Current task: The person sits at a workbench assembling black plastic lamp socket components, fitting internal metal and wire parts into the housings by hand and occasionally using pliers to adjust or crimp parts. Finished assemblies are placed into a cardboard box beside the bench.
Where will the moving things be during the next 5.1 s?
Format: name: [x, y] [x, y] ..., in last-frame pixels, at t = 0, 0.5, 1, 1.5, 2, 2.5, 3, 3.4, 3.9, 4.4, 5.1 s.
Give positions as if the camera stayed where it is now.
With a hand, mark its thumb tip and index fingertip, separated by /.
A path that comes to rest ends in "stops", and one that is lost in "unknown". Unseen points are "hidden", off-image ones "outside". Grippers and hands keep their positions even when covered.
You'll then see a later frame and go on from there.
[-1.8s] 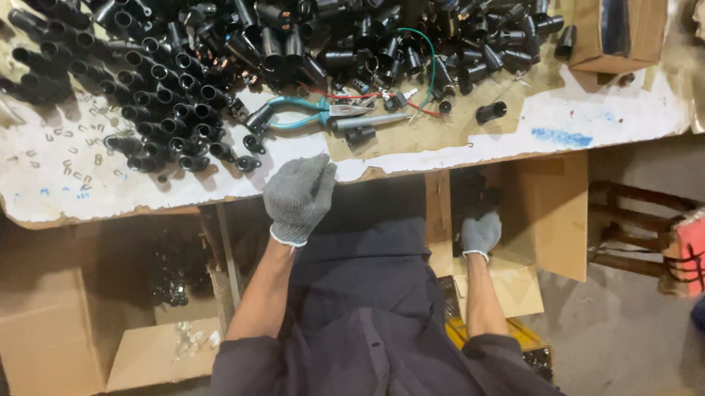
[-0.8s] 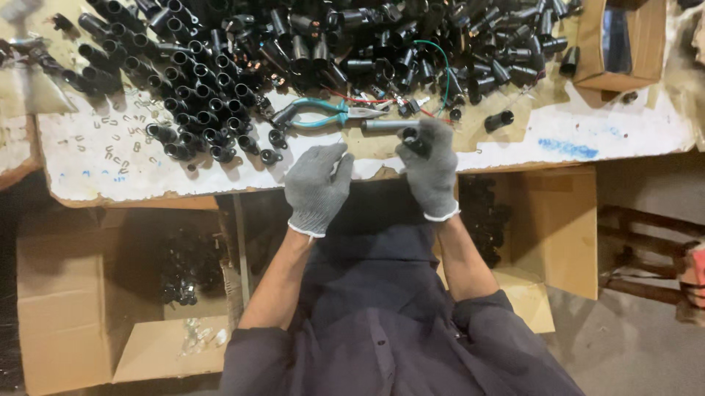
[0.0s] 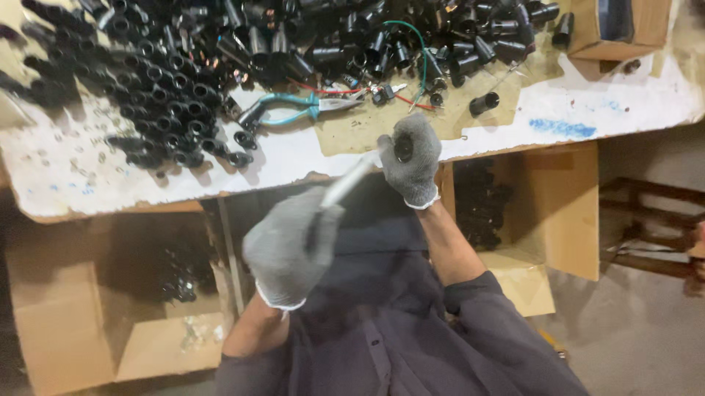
black plastic socket housing: [404, 146] [406, 149] [409, 151] [410, 153] [411, 155] [411, 160] [415, 162] [415, 155] [422, 145] [422, 146] [416, 161]
silver metal rod tool: [350, 179] [388, 171] [387, 169] [389, 170] [394, 170] [402, 173] [404, 175] [405, 176] [392, 172] [401, 166] hidden
left hand: [339, 191]/[324, 178] [388, 192]/[383, 177] [388, 194]/[391, 165] [390, 193]/[390, 168] [396, 194]/[397, 163] [405, 196]/[400, 177] [403, 169]/[405, 165] [412, 193]/[406, 178] [399, 201]/[397, 173] [400, 200]/[404, 170] [398, 158]/[398, 152]
right hand: [384, 135]/[399, 135] [387, 135]/[401, 138] [386, 136]/[402, 138] [387, 138]/[401, 139] [390, 136]/[401, 143] [393, 138]/[402, 148] [389, 147]/[400, 150] [395, 134]/[405, 146] [397, 126]/[410, 129] [403, 134]/[414, 127] [406, 146]/[408, 137]

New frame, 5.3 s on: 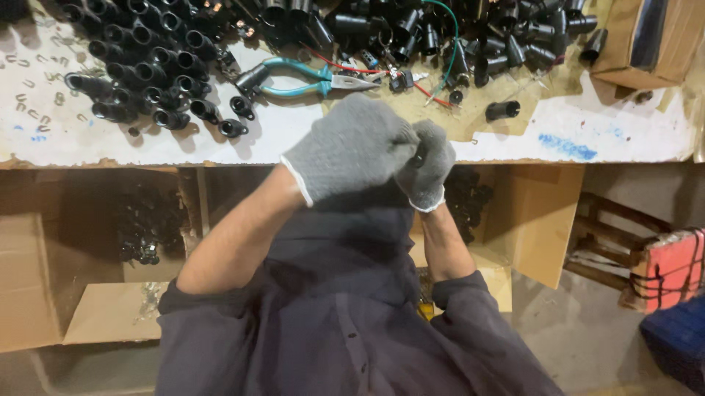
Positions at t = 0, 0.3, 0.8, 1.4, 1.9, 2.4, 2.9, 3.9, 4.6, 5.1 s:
black plastic socket housing: [416, 158] [418, 147] [428, 136] [429, 141] [428, 139] [428, 143] [432, 147] [425, 143] [453, 132] [435, 144]
silver metal rod tool: hidden hidden [408, 154] [414, 165] [417, 161] [414, 164] [422, 170] hidden [381, 129] [389, 91]
left hand: [415, 157]/[410, 154] [417, 177]/[409, 176] [405, 201]/[409, 174] [404, 203]/[413, 175] [402, 197]/[408, 165] [406, 199]/[410, 169] [415, 183]/[410, 174] [422, 180]/[414, 174] [377, 156]/[381, 135] [368, 126]/[369, 97]
right hand: [420, 141]/[417, 130] [408, 130]/[417, 124] [410, 115]/[429, 105] [407, 120]/[429, 118] [411, 116]/[428, 116] [413, 120]/[428, 119] [415, 127]/[427, 123] [406, 134]/[415, 126] [449, 107]/[469, 99] [425, 129]/[426, 118]

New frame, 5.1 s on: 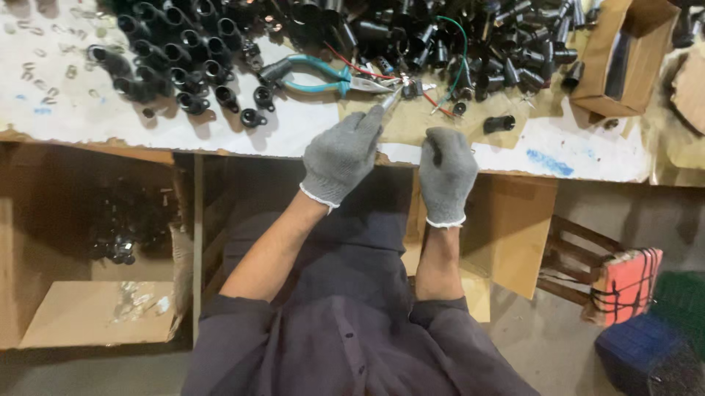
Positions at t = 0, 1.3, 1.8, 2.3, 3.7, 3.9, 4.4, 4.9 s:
black plastic socket housing: [436, 152] [440, 127] [441, 130] [437, 127] [466, 107] stops
silver metal rod tool: [388, 103] [389, 95] [380, 123] [379, 119] [406, 109] stops
small black switch with metal shaft: [412, 89] [412, 89] [420, 118] [416, 117] hidden hidden hidden hidden
red wire lead: [394, 78] [395, 75] [398, 82] [390, 76] [415, 54] [415, 54] hidden hidden
left hand: [374, 131]/[379, 104] [383, 116]/[385, 92] [379, 132]/[374, 102] [380, 127]/[367, 96] [185, 234]/[183, 241] [164, 227]/[155, 235] [159, 219]/[152, 218] unknown
right hand: [427, 138]/[430, 128] [421, 119]/[441, 105] [426, 125]/[447, 116] [422, 126]/[443, 112] [453, 98]/[474, 85] [455, 95]/[476, 82] [451, 101]/[470, 92] [454, 102]/[471, 95]

